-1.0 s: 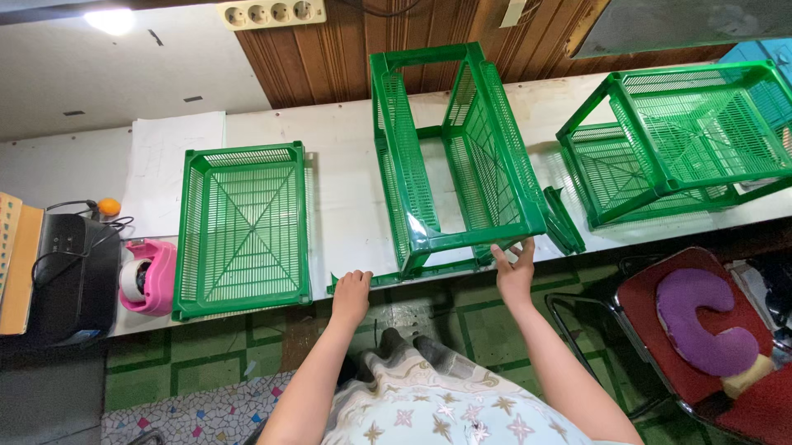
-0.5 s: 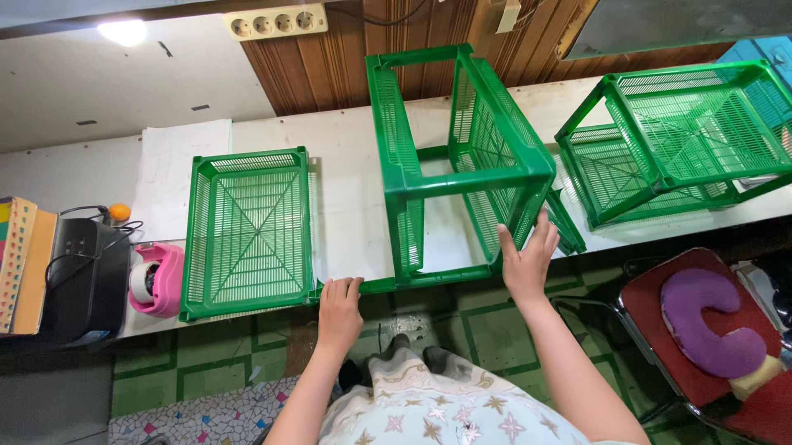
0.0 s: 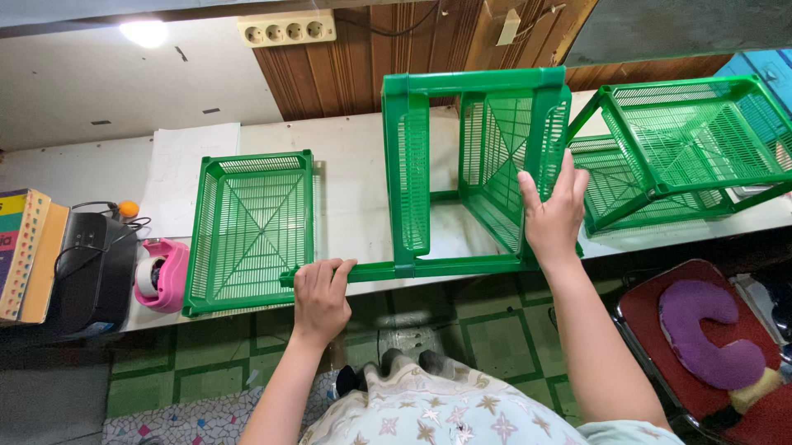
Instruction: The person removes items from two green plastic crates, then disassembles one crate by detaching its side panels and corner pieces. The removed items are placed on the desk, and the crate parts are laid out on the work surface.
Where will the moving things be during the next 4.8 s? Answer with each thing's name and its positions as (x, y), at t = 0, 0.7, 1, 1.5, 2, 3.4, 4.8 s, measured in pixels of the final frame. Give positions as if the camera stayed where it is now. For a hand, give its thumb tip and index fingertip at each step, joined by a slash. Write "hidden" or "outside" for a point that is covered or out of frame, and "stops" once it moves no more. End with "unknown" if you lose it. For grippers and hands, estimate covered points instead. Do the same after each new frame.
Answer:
green two-tier plastic crate rack: (474, 173) (453, 151) (455, 151) (451, 151) (443, 146) stops
green plastic corner post: (338, 273) (324, 206) (329, 200) (329, 216) (315, 223) (323, 234) (330, 225)
left hand: (336, 284)/(351, 259) (325, 213)/(337, 196) (327, 204)/(341, 191) (368, 222)/(320, 222) (353, 230)/(305, 233) (380, 224)/(341, 229) (359, 227)/(336, 222)
right hand: (522, 177)/(563, 149) (492, 114)/(513, 106) (401, 202)/(395, 137) (379, 228)/(371, 157) (374, 231)/(361, 161) (375, 229)/(369, 185) (376, 227)/(371, 154)

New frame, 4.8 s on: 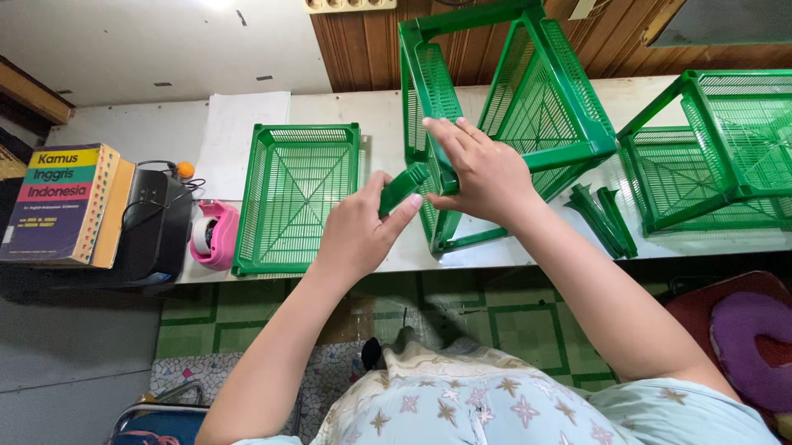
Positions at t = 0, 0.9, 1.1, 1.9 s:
green plastic corner post: (386, 198) (405, 202) (452, 197) (668, 242)
left hand: (417, 202)/(391, 195) (362, 204)/(358, 178) (409, 209)/(400, 184) (620, 294)/(623, 254)
right hand: (429, 204)/(433, 127) (539, 214)/(507, 184) (521, 233)/(501, 209) (642, 257)/(661, 227)

